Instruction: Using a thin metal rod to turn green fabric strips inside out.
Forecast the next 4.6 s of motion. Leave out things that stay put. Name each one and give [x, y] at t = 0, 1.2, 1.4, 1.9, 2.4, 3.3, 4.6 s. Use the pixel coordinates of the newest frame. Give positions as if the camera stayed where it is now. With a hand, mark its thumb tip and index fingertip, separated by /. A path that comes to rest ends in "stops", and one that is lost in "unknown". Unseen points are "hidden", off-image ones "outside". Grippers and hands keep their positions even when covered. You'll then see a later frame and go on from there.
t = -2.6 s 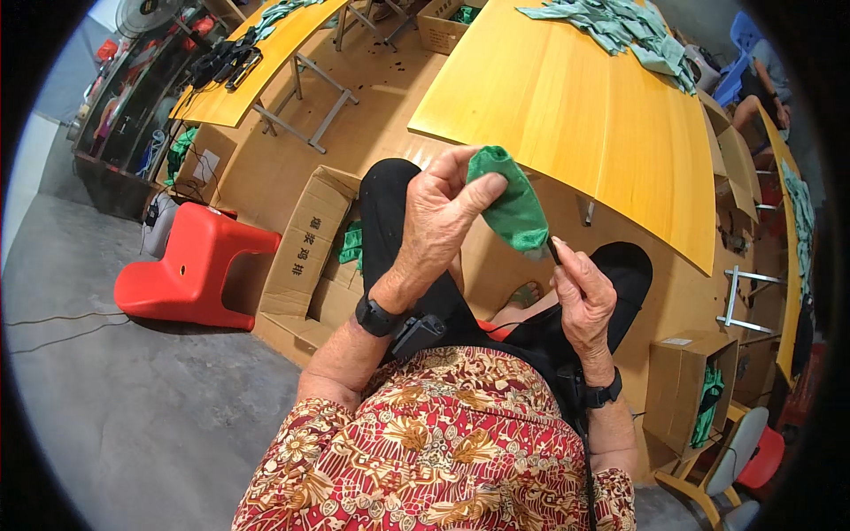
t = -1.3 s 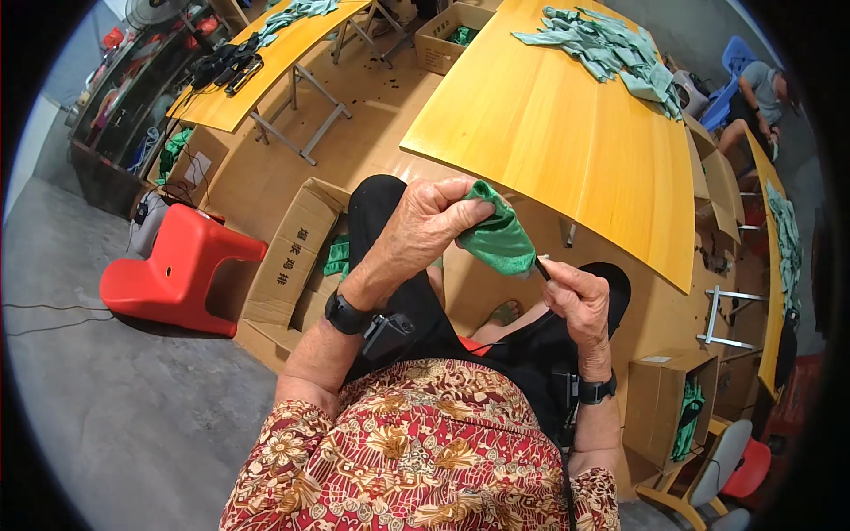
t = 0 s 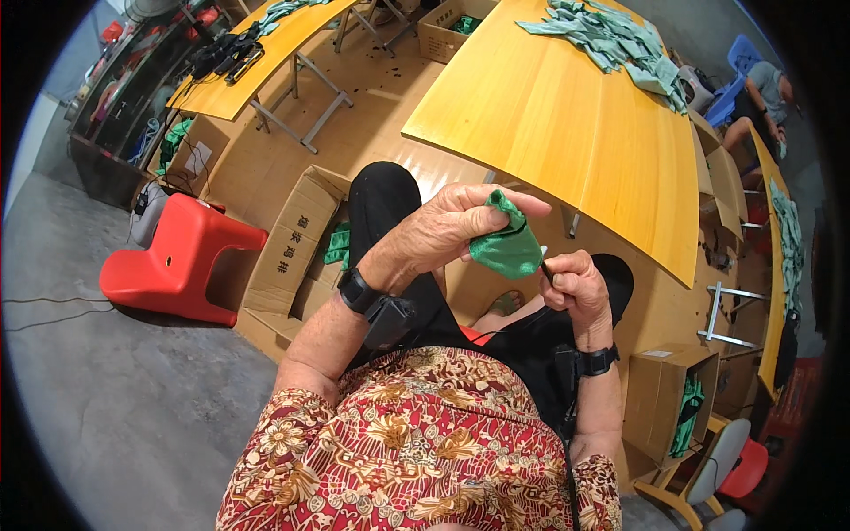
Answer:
green velvet fabric strip: [509, 243] [491, 238] [516, 227] [520, 244] [517, 230] [516, 238] [498, 219]
thin black metal rod: [546, 271] [511, 280] hidden hidden hidden hidden [532, 261]
left hand: [508, 212]/[538, 211] [503, 209]/[500, 193] [495, 191]/[488, 183] [514, 223]/[507, 216] [497, 205]/[500, 190] [500, 210]/[505, 196] [488, 184]/[491, 170]
right hand: [558, 280]/[540, 267] [522, 298]/[509, 271] [535, 303]/[521, 279] [547, 294]/[534, 268] [549, 290]/[541, 263] [544, 291]/[535, 266] [537, 282]/[536, 256]

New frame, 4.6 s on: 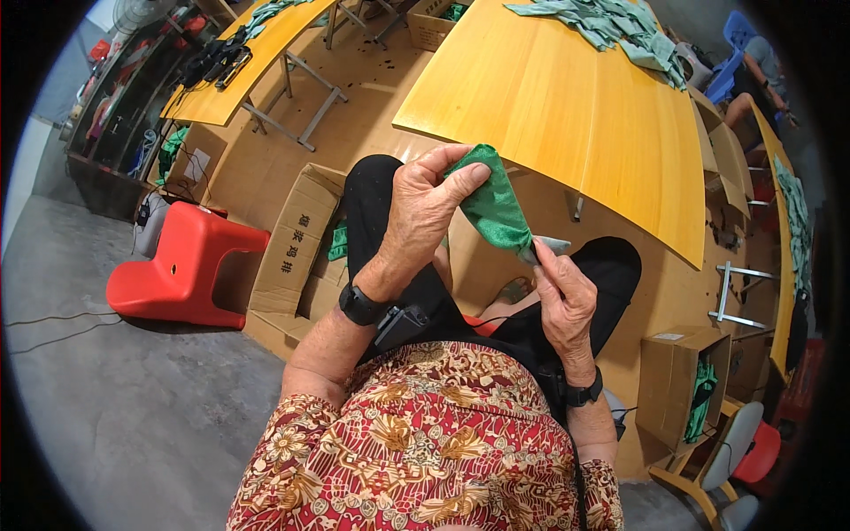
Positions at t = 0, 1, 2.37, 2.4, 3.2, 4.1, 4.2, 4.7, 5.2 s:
green velvet fabric strip: [494, 206] [453, 157] [537, 178] [539, 177] [536, 227] [517, 235] [509, 230] [501, 225] [501, 224]
thin black metal rod: [533, 247] [540, 257] [566, 112] [564, 111] [556, 122] [575, 146] [573, 147] [539, 152] [529, 145]
left hand: [481, 170]/[484, 155] [439, 111]/[452, 110] [533, 170]/[531, 163] [533, 166]/[532, 161] [529, 203]/[524, 190] [511, 218]/[512, 200] [503, 215]/[504, 195] [506, 210]/[507, 189] [499, 212]/[494, 197]
right hand: [539, 269]/[537, 242] [572, 302]/[570, 300] [554, 174]/[556, 170] [558, 169]/[559, 162] [549, 197]/[549, 194] [531, 207]/[531, 205] [530, 208]/[527, 207] [513, 220]/[516, 219] [511, 218]/[513, 216]

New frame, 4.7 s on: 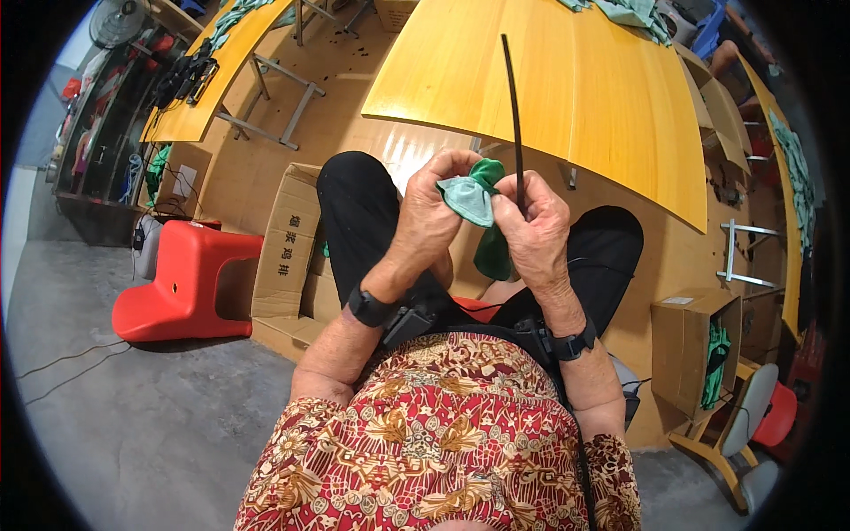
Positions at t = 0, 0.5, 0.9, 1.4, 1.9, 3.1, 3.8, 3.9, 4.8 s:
green velvet fabric strip: [483, 206] [482, 205] [469, 191] [464, 192] [490, 214] [458, 202] [435, 190] [437, 191] [506, 188]
thin black metal rod: [515, 122] [503, 117] [490, 145] [490, 139] [533, 124] [488, 213] [491, 213] [491, 210] [553, 221]
left hand: [487, 189]/[485, 166] [479, 193]/[472, 177] [450, 173]/[451, 159] [448, 183]/[451, 149] [468, 186]/[484, 161] [421, 150]/[467, 153] [414, 137]/[454, 132] [416, 136]/[449, 129] [513, 212]/[522, 184]
right hand: [496, 198]/[499, 198] [493, 197]/[495, 195] [478, 215]/[479, 207] [474, 219]/[477, 214] [505, 204]/[500, 197] [547, 273]/[534, 239] [549, 280]/[537, 245] [551, 277]/[540, 242] [558, 249]/[557, 216]

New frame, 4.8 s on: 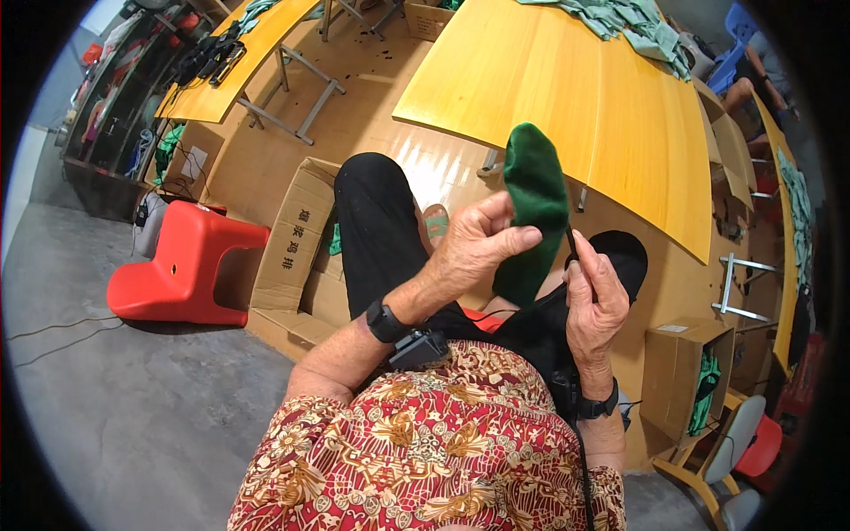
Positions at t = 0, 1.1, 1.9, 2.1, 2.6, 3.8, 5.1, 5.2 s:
green velvet fabric strip: [534, 206] [495, 211] [487, 218] [490, 215] [487, 198] [486, 202] [492, 222] [492, 222]
thin black metal rod: [571, 242] [538, 250] [532, 256] [537, 259] [538, 251] [536, 249] [542, 260] [542, 260]
left hand: [539, 229]/[548, 203] [488, 181]/[497, 167] [469, 184]/[487, 181] [471, 180]/[487, 172] [462, 171]/[474, 166] [453, 160]/[468, 157] [467, 184]/[487, 183] [469, 185]/[489, 184]
right hand: [573, 268]/[576, 237] [548, 280]/[542, 250] [542, 282]/[535, 253] [544, 283]/[541, 253] [549, 270]/[542, 242] stops

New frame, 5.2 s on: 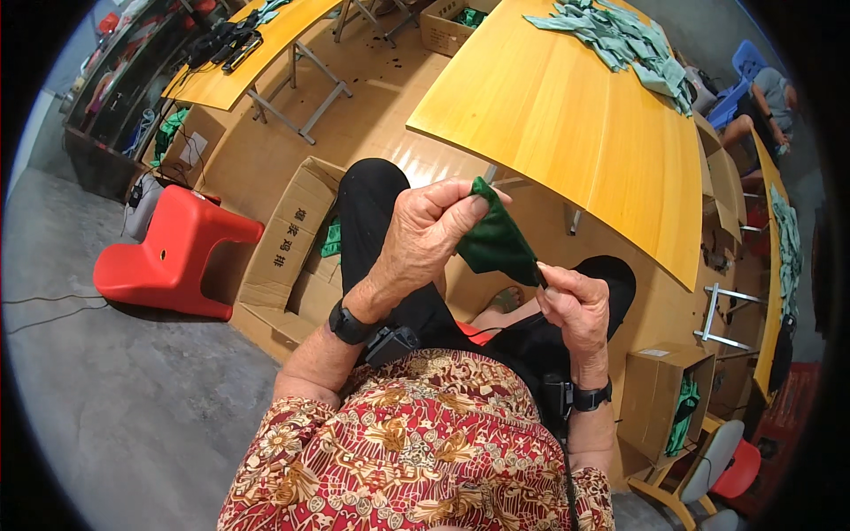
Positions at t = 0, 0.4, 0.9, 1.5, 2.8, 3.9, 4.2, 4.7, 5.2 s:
green velvet fabric strip: [498, 239] [502, 221] [503, 213] [500, 196] hidden hidden hidden hidden hidden
thin black metal rod: [541, 279] [536, 270] [531, 259] [525, 246] [499, 183] [768, 216] [734, 110] [676, 62] [682, 87]
left hand: [484, 202]/[501, 202] [474, 187]/[477, 160] [466, 174]/[483, 156] [455, 174]/[473, 165] [506, 176]/[525, 200] [525, 134]/[526, 129] [524, 136]/[527, 130] [533, 145]/[537, 139] [537, 150]/[544, 140]
right hand: [546, 291]/[539, 263] [543, 288]/[538, 256] [538, 295]/[534, 262] [543, 283]/[538, 250] [578, 273]/[563, 221] [769, 220]/[771, 218] [738, 123]/[740, 119] [670, 73]/[669, 72] [663, 116]/[659, 109]

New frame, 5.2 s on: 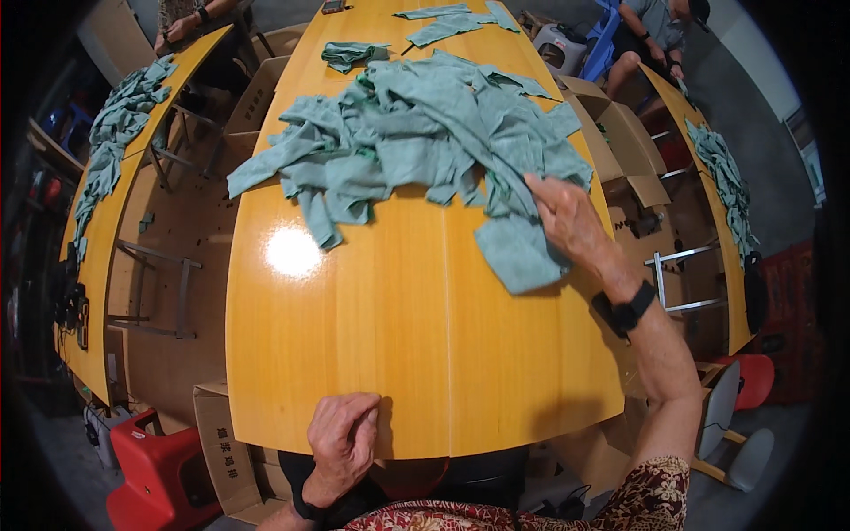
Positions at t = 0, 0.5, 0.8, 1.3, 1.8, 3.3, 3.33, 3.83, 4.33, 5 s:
thin black metal rod: [565, 112] [592, 199] [607, 135] hidden hidden [268, 236] [282, 235] [545, 302] [355, 506] outside
pile of pale green fabric strips: [418, 139] [400, 183] [400, 183] [404, 173] [419, 167] stops
pale green fabric strip: hidden hidden hidden hidden hidden [317, 318] [327, 314] [460, 400] [432, 494] outside
left hand: [372, 410]/[374, 400] [248, 344]/[252, 326] [264, 372]/[271, 362] [265, 380]/[271, 371] [273, 396]/[280, 388] [330, 408]/[316, 376] [341, 400]/[325, 365] [354, 338]/[345, 305] [409, 503]/[420, 484] outside/[412, 522]
right hand: [547, 198]/[539, 188] [625, 251]/[618, 231] [620, 155]/[616, 144] [556, 160]/[546, 151] [576, 205]/[568, 198] [344, 310]/[355, 300] [357, 310]/[368, 301] [506, 405]/[505, 401] [443, 518]/[449, 518] outside

